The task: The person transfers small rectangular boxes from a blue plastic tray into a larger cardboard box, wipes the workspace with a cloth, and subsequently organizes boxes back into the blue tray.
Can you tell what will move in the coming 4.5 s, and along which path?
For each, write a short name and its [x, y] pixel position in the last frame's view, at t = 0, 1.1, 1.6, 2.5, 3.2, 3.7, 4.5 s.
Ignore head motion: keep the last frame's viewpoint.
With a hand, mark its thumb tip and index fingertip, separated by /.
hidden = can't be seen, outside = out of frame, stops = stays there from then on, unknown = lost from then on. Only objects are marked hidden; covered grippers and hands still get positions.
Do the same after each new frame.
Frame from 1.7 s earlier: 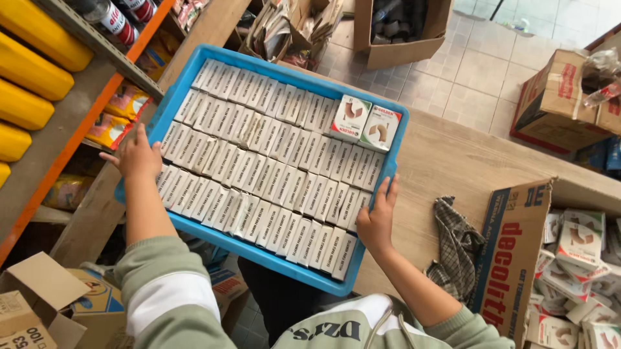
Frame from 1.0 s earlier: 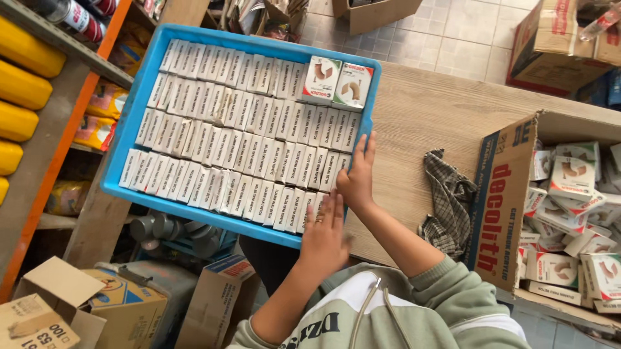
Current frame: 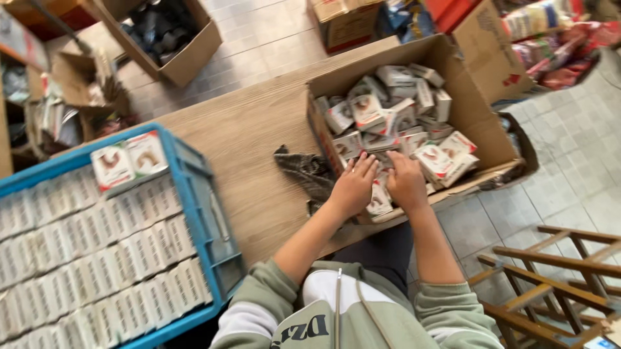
dark checkered cloth: [309, 176] [309, 176] [309, 176] [305, 187] [299, 184] stops
small white cable clip box: [385, 173] [441, 146] [390, 158] [277, 235] [275, 236] [271, 234] [269, 235]
left hand: [370, 185]/[377, 162] [411, 178]/[426, 142] [375, 194]/[383, 143] [288, 250]/[271, 216] [286, 249]/[271, 215] stops
right hand: [390, 169]/[385, 151] [434, 178]/[437, 137] [385, 186]/[386, 141] [298, 242]/[280, 231] [302, 247]/[278, 219] [296, 255]/[269, 225] [299, 242]/[269, 225]

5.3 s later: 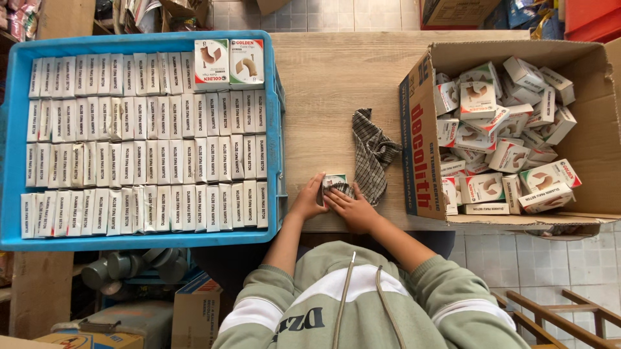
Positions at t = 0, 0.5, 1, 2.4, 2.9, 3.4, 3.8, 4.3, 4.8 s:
left hand: [327, 210]/[326, 172] [327, 211]/[326, 172] [327, 212]/[326, 172] [340, 211]/[337, 171] [340, 209]/[335, 171] [337, 210]/[335, 164] [328, 207]/[323, 171] stops
right hand: [348, 214]/[324, 196] [349, 208]/[326, 192] [356, 204]/[329, 184] [343, 205]/[336, 179] [341, 201]/[331, 177] [375, 206]/[359, 188] [343, 207]/[330, 176] [338, 203]/[324, 179] [334, 205]/[321, 182]

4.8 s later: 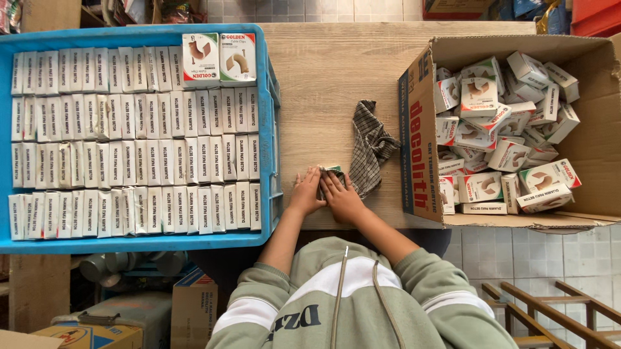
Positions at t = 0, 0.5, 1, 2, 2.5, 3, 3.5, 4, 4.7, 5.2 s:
small white cable clip box: [330, 180] [327, 183] [326, 184] [337, 177] [335, 179] [337, 181] [339, 176] [181, 115] [158, 55] [165, 56]
left hand: [326, 204]/[321, 168] [327, 204]/[321, 165] [326, 204]/[322, 165] [342, 197]/[339, 158] [343, 197]/[338, 158] [336, 203]/[326, 154] [334, 200]/[335, 155] [183, 156]/[155, 99] [165, 90]/[155, 52] [174, 87]/[155, 49]
right hand: [332, 203]/[320, 179] [344, 207]/[330, 175] [344, 197]/[325, 178] [344, 190]/[332, 170] [345, 192]/[332, 170] [368, 201]/[355, 182] [339, 199]/[349, 163] [201, 142]/[177, 110] [174, 90]/[164, 60] [186, 89]/[183, 55]

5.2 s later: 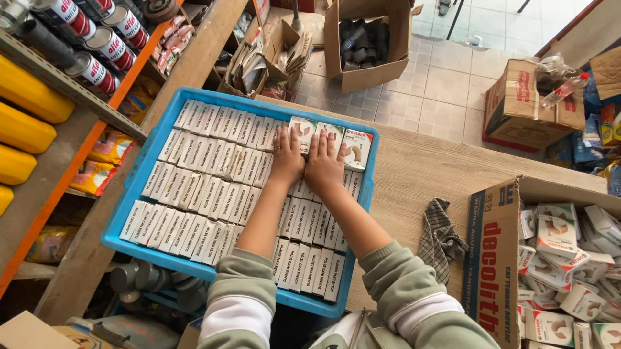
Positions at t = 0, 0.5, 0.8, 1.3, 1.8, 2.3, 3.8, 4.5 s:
small white cable clip box: [551, 329] [551, 329] [551, 329] [551, 329] [566, 326] [584, 324] [391, 277] [389, 278]
left hand: [295, 155]/[294, 126] [329, 162]/[333, 141] [437, 233]/[451, 208] [515, 314]/[534, 308] [530, 335]/[596, 330] [558, 335]/[604, 308] [387, 298]/[388, 258] [383, 297]/[389, 259]
right hand: [307, 160]/[314, 136] [334, 184]/[335, 147] [438, 247]/[459, 214] [543, 343]/[569, 332] outside/[545, 328] [563, 341]/[605, 310] [386, 294]/[393, 273] [379, 304]/[395, 261]

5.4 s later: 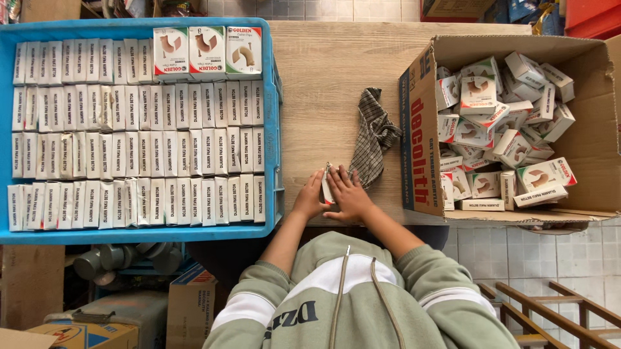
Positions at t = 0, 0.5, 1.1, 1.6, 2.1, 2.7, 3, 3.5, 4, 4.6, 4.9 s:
left hand: [329, 207]/[324, 168] [328, 206]/[323, 167] [335, 205]/[327, 161] [333, 206]/[329, 161] [332, 205]/[330, 162] [334, 205]/[332, 164] [335, 201]/[333, 159] [328, 206]/[321, 169] stops
right hand: [323, 217]/[326, 175] [334, 209]/[319, 181] [353, 200]/[338, 180] [340, 223]/[326, 192] [336, 218]/[328, 192] [333, 199]/[328, 177] [347, 206]/[334, 193] [327, 216]/[329, 186] [336, 228]/[329, 192] [321, 211]/[318, 179] [333, 215]/[327, 187]

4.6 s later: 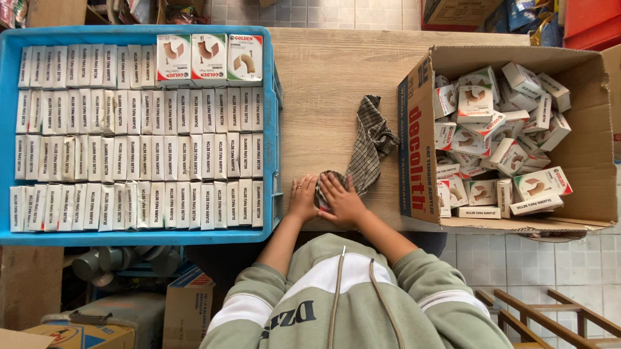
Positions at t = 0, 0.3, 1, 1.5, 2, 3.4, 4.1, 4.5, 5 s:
dark checkered cloth: [370, 145] [370, 150] [370, 146] [379, 148] [374, 144] [368, 155] [372, 141] [374, 153] [345, 161]
small white cable clip box: [325, 193] [327, 190] [323, 193] [331, 191] [332, 188] [333, 186] [326, 190] [328, 186] [266, 171]
left hand: [323, 212]/[320, 177] [326, 214]/[322, 177] [322, 214]/[319, 178] [330, 215]/[325, 172] [339, 212]/[334, 171] [336, 209]/[332, 165] [327, 210]/[322, 170] [326, 206]/[319, 170] [273, 205]/[239, 146]
right hand: [319, 216]/[317, 184] [332, 221]/[326, 192] [317, 214]/[319, 182] [370, 202]/[361, 184] [331, 206]/[330, 187] [358, 214]/[353, 206] [323, 214]/[321, 191] [355, 211]/[351, 197] [282, 193]/[275, 167]

